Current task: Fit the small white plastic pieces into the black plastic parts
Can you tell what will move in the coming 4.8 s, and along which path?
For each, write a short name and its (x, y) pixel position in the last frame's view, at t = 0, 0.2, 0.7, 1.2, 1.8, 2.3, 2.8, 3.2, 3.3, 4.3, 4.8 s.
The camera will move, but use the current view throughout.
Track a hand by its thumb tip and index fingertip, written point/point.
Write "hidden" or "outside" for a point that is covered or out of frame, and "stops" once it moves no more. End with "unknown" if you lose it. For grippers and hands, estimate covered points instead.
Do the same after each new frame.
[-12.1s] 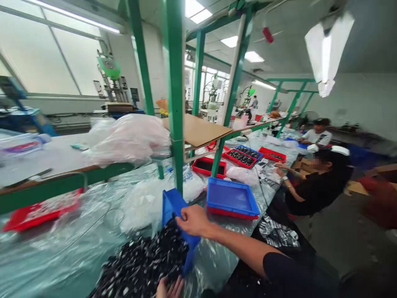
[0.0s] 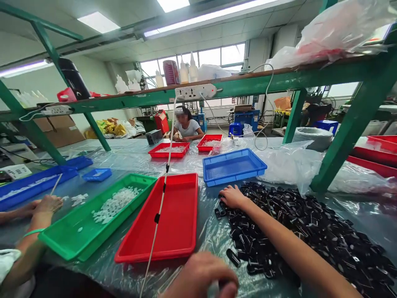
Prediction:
small black plastic part: hidden hidden (226, 185) (225, 193) (220, 196) (214, 231) (217, 206) (216, 206) (219, 206) (220, 290) outside
left hand: (228, 256)/(231, 257) (221, 192)/(220, 199) (223, 187)/(228, 191) (223, 200)/(222, 201) (218, 197)/(216, 204) (210, 187)/(208, 190) (220, 199)/(212, 204) (216, 199)/(207, 207) (215, 202)/(207, 211) (219, 294)/outside outside
right hand: (222, 200)/(220, 196) (221, 200)/(219, 196) (227, 183)/(226, 183) (227, 193)/(227, 194) (223, 197)/(222, 196) (217, 231)/(212, 225) (224, 217)/(217, 213) (218, 211)/(217, 210) (218, 210)/(217, 210) (230, 291)/(224, 290) outside

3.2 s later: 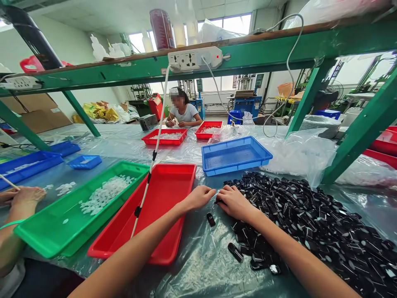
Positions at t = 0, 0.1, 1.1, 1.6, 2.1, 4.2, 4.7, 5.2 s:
small black plastic part: (218, 199) (221, 198) (223, 292) outside outside (236, 257) (220, 272) (197, 294)
left hand: (217, 191)/(207, 199) (216, 194)/(207, 203) (221, 294)/outside outside outside unknown
right hand: (219, 203)/(218, 202) (220, 203)/(218, 202) (236, 296)/(227, 293) outside outside (239, 260)/(242, 257) unknown

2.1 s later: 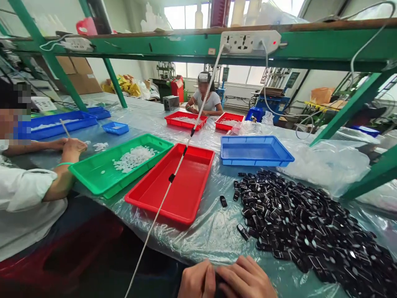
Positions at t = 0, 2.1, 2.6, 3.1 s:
small black plastic part: (218, 281) (243, 235) (230, 240) (212, 248)
right hand: (222, 275)/(217, 269) (245, 238)/(247, 237) unknown

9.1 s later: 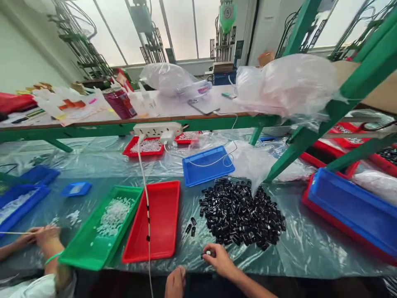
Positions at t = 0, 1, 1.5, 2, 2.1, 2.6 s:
small black plastic part: (210, 252) (217, 239) (216, 248) (221, 249) (221, 254) (222, 269)
left hand: (180, 259)/(176, 280) (205, 240)/(205, 249) (210, 252)/(209, 264) (218, 249)/(218, 262) (219, 252)/(216, 265) (220, 272)/(217, 287)
right hand: (203, 255)/(201, 254) (220, 244)/(216, 243) (216, 248)/(215, 248) (227, 251)/(228, 257) (226, 257)/(228, 262) (227, 269)/(226, 274)

